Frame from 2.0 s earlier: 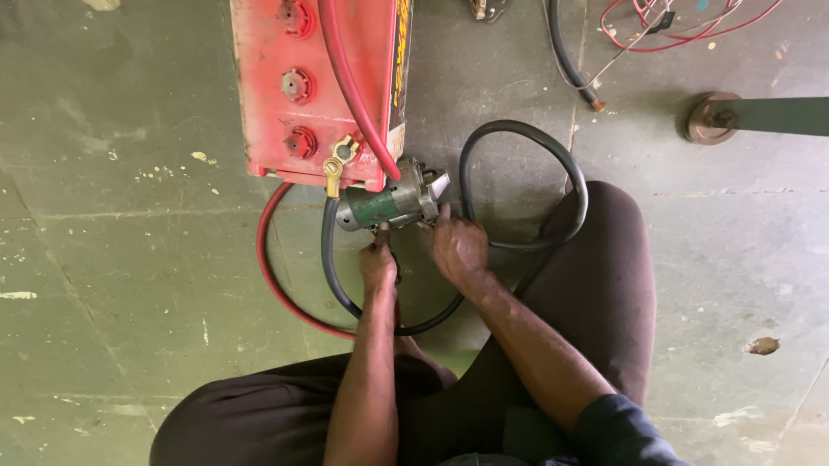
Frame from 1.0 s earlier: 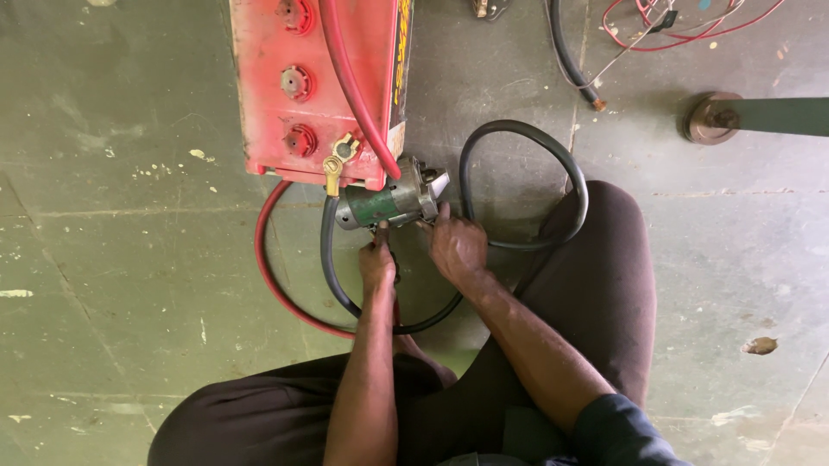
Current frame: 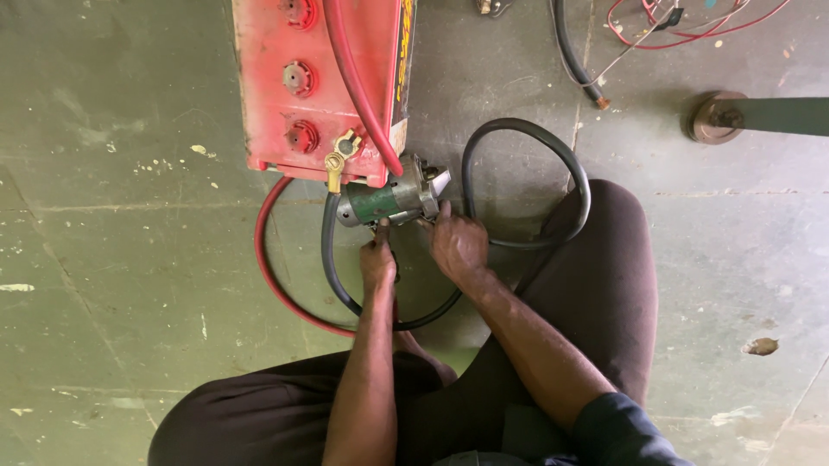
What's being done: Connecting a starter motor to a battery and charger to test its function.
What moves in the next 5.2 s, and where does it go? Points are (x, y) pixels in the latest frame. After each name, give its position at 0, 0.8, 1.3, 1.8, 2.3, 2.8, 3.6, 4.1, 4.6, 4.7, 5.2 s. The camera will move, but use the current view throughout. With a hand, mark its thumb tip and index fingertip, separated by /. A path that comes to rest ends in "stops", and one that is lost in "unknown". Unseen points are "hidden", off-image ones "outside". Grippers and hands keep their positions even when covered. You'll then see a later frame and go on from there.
left hand: (383, 219)/(393, 250) (382, 219)/(391, 248) (381, 219)/(392, 247) (382, 219)/(392, 247) (381, 218)/(392, 246) (381, 218)/(391, 249) (380, 216)/(390, 246) (381, 216)/(390, 248) (383, 219)/(391, 249) (384, 219)/(391, 250) (382, 239)/(369, 228)

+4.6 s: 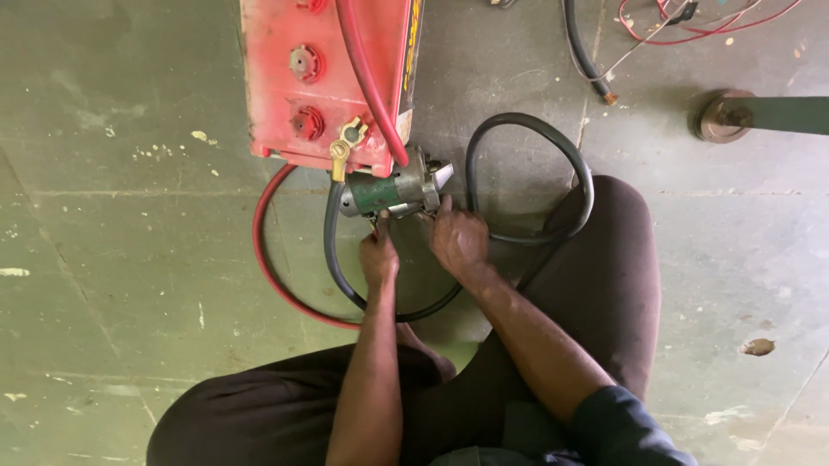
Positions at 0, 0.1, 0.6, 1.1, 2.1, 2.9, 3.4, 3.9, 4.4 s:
thick black battery cable: (470, 166) (472, 165) (473, 167) (473, 171) (476, 167) (469, 150) (454, 143) (432, 180) (428, 188)
thick red battery cable: (256, 225) (259, 226) (264, 236) (259, 242) (255, 234) (236, 241) outside stops
green and silver starter motor: (395, 189) (396, 189) (396, 187) (397, 188) (399, 185) (386, 164) stops
left hand: (385, 213)/(391, 244) (385, 214)/(391, 245) (383, 233)/(370, 222) (384, 232)/(371, 219) (373, 227)/(369, 226) (374, 211)/(358, 211) (400, 267)/(399, 243) (142, 427)/(142, 398) (189, 396)/(177, 371)
right hand: (429, 217)/(448, 200) (431, 216)/(448, 201) (429, 218)/(450, 199) (429, 221)/(450, 200) (430, 218)/(453, 199) (456, 240)/(467, 229) (482, 231)/(491, 218) (493, 236)/(493, 219) (386, 233)/(400, 214)

